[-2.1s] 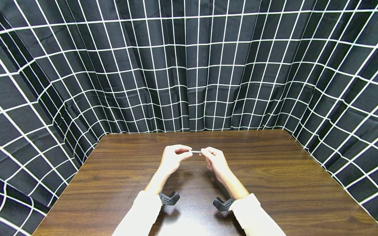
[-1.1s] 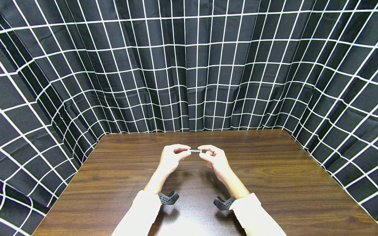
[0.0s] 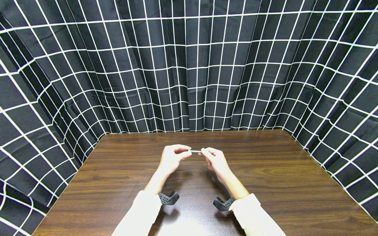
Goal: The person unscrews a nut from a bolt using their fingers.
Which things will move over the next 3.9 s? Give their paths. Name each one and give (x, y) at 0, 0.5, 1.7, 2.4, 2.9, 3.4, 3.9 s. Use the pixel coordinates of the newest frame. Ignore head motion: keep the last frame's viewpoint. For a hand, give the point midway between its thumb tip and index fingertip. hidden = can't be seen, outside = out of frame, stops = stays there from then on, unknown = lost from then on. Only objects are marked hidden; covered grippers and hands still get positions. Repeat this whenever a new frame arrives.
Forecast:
silver metal bolt: (195, 151) (195, 151) (195, 151) (193, 152) (190, 159) (190, 164) (190, 168)
small metal nut: (202, 151) (201, 152) (201, 150) (202, 150) (203, 157) (205, 165) (205, 166)
left hand: (194, 151) (194, 151) (194, 151) (193, 152) (190, 158) (190, 164) (190, 168)
right hand: (204, 153) (205, 153) (204, 152) (206, 151) (206, 158) (208, 167) (207, 167)

